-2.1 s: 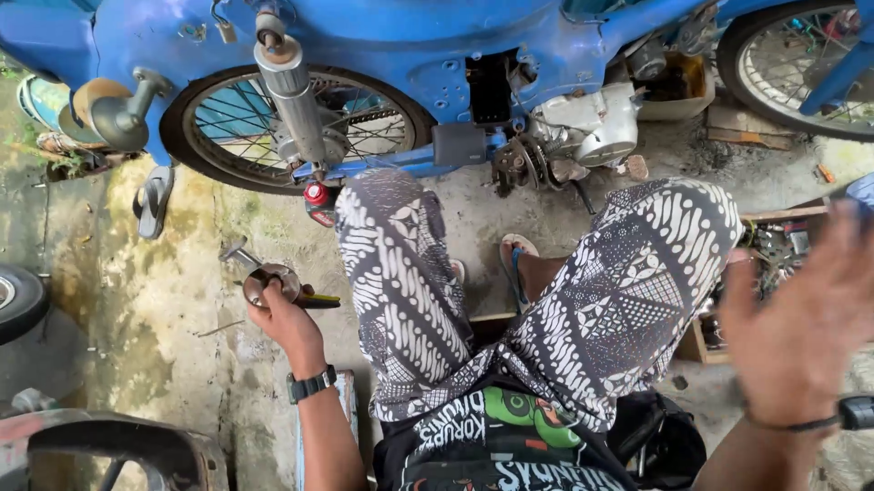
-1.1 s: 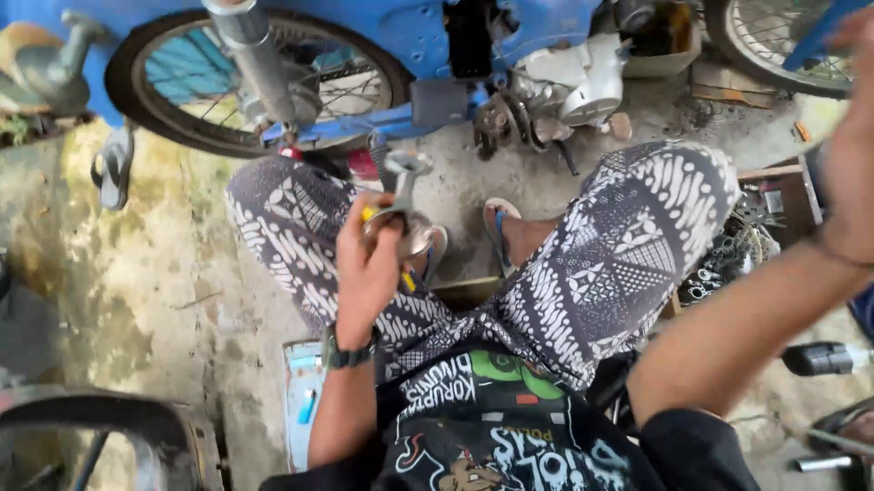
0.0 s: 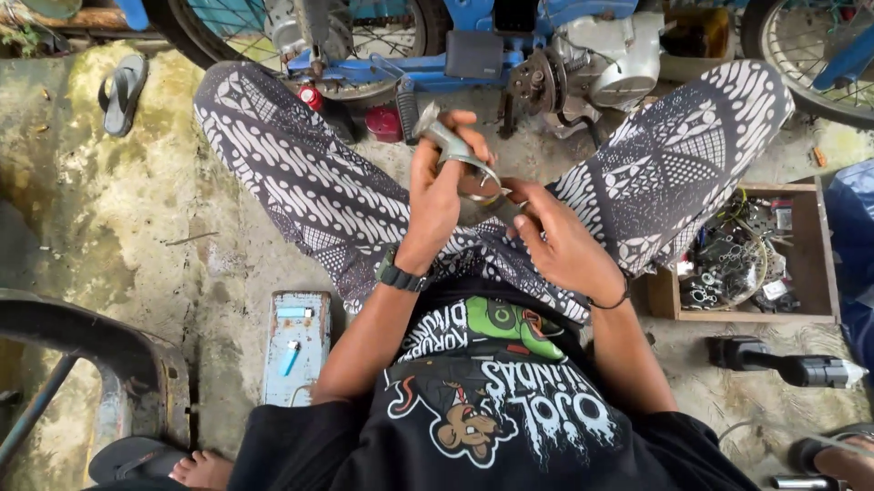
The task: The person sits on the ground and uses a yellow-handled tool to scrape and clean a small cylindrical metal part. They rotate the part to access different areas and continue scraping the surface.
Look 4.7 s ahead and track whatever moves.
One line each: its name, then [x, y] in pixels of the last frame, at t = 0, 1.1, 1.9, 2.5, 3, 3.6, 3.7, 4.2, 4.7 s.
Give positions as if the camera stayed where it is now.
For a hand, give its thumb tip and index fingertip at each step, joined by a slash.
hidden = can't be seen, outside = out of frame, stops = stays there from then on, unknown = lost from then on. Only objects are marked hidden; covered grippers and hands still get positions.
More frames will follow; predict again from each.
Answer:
silver metal lamp housing with stem: [462, 161] [461, 156] [452, 167] [459, 179] [459, 183] [464, 173] [461, 171] [456, 179] [457, 182]
yellow-handled utility knife: [511, 210] [531, 184] [523, 180] [534, 181] [520, 195] [522, 195] [521, 187] [515, 197] [517, 194]
left hand: [461, 153]/[471, 120] [442, 118]/[488, 137] [444, 112]/[480, 100] [443, 127]/[479, 118] [452, 136]/[483, 123] [458, 130]/[495, 117] [453, 129]/[490, 117] [447, 134]/[484, 124] [450, 138]/[484, 125]
right hand: [519, 218]/[503, 185] [521, 186]/[514, 163] [505, 191]/[519, 170] [522, 189]/[522, 162] [502, 202]/[511, 189] [505, 200]/[513, 185] [503, 194]/[510, 178] [499, 200]/[510, 189] [503, 201]/[510, 189]

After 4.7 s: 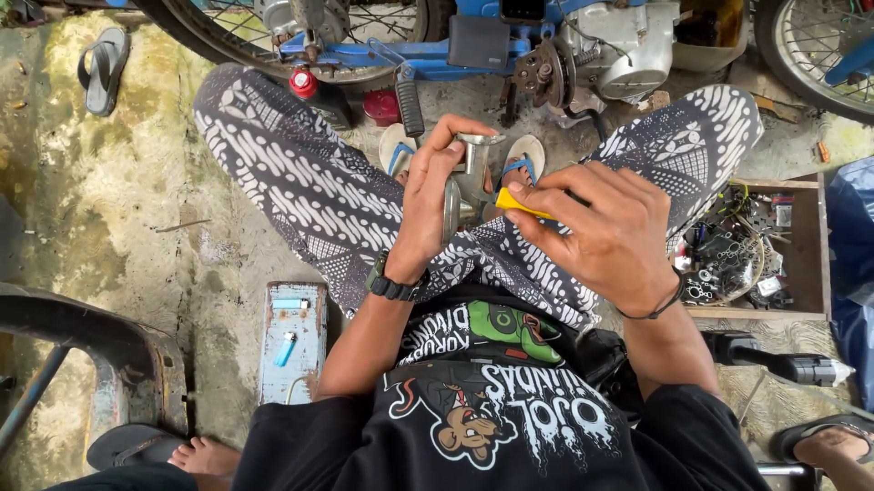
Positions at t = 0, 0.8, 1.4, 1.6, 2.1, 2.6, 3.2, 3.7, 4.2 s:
silver metal lamp housing with stem: [464, 187] [461, 187] [457, 183] [456, 187] [460, 196] [472, 207] [474, 209] [473, 201] [465, 193]
yellow-handled utility knife: [529, 205] [531, 209] [538, 202] [533, 218] [532, 214] [537, 206] [537, 209] [534, 198] [550, 194]
left hand: [458, 140]/[494, 125] [458, 142]/[489, 137] [459, 152]/[484, 136] [460, 155]/[480, 138] [453, 161]/[487, 144] [460, 171]/[505, 155] [461, 172]/[504, 157] [460, 164]/[503, 149] [459, 141]/[489, 132]
right hand: [513, 212]/[520, 198] [509, 214]/[519, 203] [511, 217]/[523, 202] [507, 221]/[519, 209] [508, 216]/[524, 210] [518, 207]/[541, 199] [516, 210]/[541, 200] [512, 207]/[536, 197] [523, 202]/[533, 182]

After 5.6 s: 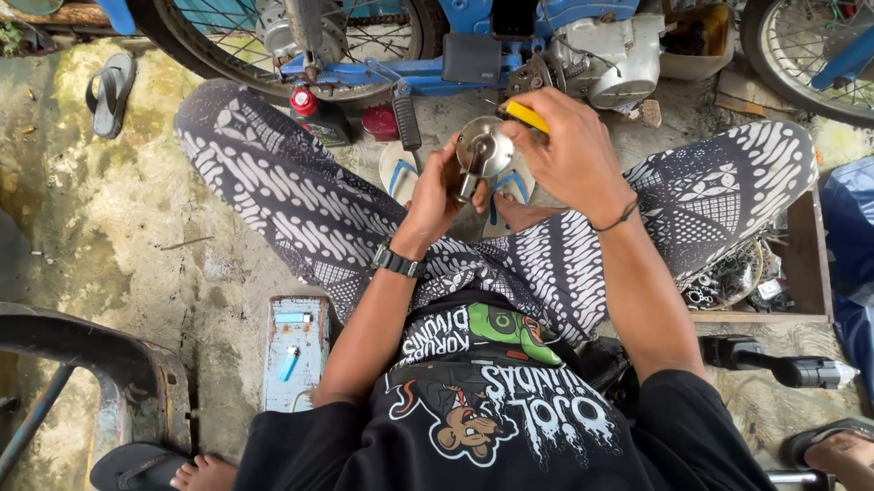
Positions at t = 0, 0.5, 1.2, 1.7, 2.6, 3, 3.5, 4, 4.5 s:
silver metal lamp housing with stem: [481, 153] [454, 147] [457, 158] [463, 169] [475, 179] stops
yellow-handled utility knife: [530, 119] [504, 148] [505, 159] [521, 229] [525, 235] [519, 246] [519, 240] [525, 230] [524, 231]
left hand: [449, 154]/[474, 131] [423, 151]/[471, 151] [415, 151]/[481, 168] [409, 169]/[487, 200] [416, 182]/[452, 133] [414, 177]/[470, 150] [420, 175]/[471, 152] [425, 178]/[471, 165] [423, 181]/[446, 133]
right hand: [502, 121]/[505, 112] [483, 151]/[493, 134] [498, 165]/[485, 146] [505, 236]/[507, 210] [501, 243]/[513, 227] [496, 247]/[510, 232] [499, 245]/[514, 226] [498, 235]/[512, 220] [497, 235]/[510, 223]

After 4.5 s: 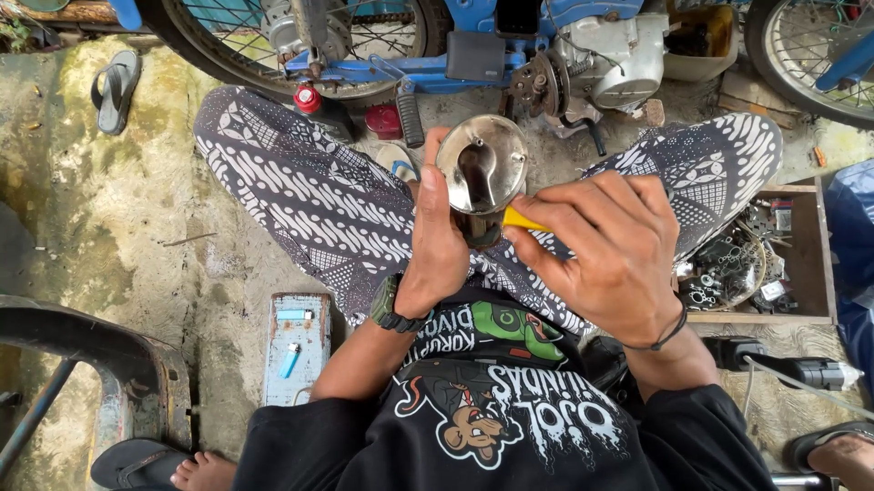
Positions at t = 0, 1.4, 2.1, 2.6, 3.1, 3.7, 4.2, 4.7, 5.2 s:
yellow-handled utility knife: [529, 221] [521, 237] [521, 235] [525, 236] [521, 221] [516, 241] [520, 237] [523, 231] [523, 238]
left hand: [428, 170]/[451, 124] [411, 168]/[441, 125] [410, 176]/[429, 150] [409, 168]/[452, 142] [416, 160]/[477, 147] [423, 164]/[455, 127] [426, 162]/[457, 130] [427, 164]/[459, 130] [426, 165]/[465, 131]
right hand: [501, 225]/[515, 213] [497, 237]/[517, 225] [497, 240]/[517, 226] [496, 239]/[509, 222] [501, 237]/[523, 223] [495, 246]/[525, 231] [496, 241]/[532, 234] [497, 234]/[533, 230] [494, 234]/[536, 232]

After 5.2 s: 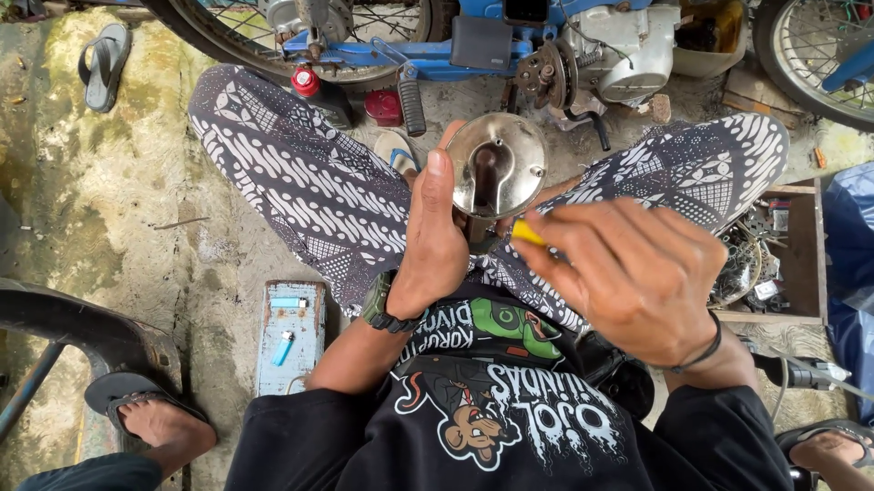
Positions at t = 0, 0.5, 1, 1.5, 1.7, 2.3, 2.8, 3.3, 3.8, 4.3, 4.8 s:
silver metal lamp housing with stem: [493, 172] [495, 174] [495, 170] [485, 169] [484, 171] [471, 173] [470, 171] [467, 169] [468, 169] [463, 172] [459, 167]
yellow-handled utility knife: [533, 235] [529, 241] [530, 244] [539, 232] [540, 234] [541, 227] [533, 233] [522, 232] [521, 227] [522, 223] [520, 212]
left hand: [434, 155]/[474, 119] [438, 157]/[498, 129] [435, 155]/[477, 120] [419, 147]/[486, 133] [422, 150]/[460, 136] [418, 137]/[483, 146] [424, 132]/[484, 145] [431, 121]/[505, 152] [440, 121]/[498, 149] [440, 123]/[482, 146] [437, 121]/[489, 161]
right hand: [503, 229]/[546, 228] [504, 237]/[545, 230] [504, 241]/[544, 232] [509, 237]/[558, 234] [510, 244]/[551, 232] [506, 244]/[543, 230] [501, 243]/[539, 231] [502, 239]/[533, 222] [499, 236]/[526, 215] [499, 235]/[533, 217] [499, 237]/[526, 225]

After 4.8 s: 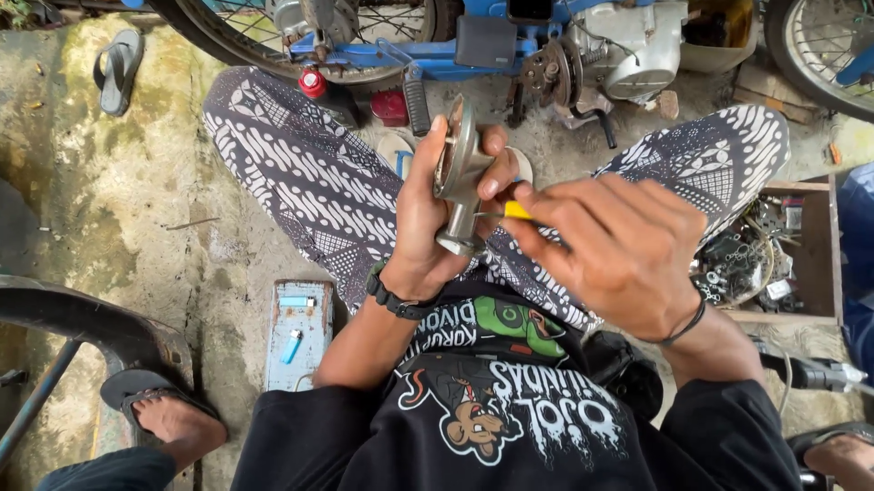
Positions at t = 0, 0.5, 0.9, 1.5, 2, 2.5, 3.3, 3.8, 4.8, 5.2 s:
yellow-handled utility knife: [523, 213] [519, 220] [535, 193] [531, 204] [535, 197] [527, 195] [524, 201] [527, 186] stops
right hand: [501, 238]/[529, 226] [495, 234]/[530, 221] [508, 222]/[541, 204] [504, 220]/[538, 207] [509, 220]/[547, 209] [504, 214]/[543, 204] [503, 209]/[542, 196] [503, 213]/[538, 202] [500, 211]/[534, 198] [500, 211]/[532, 196]

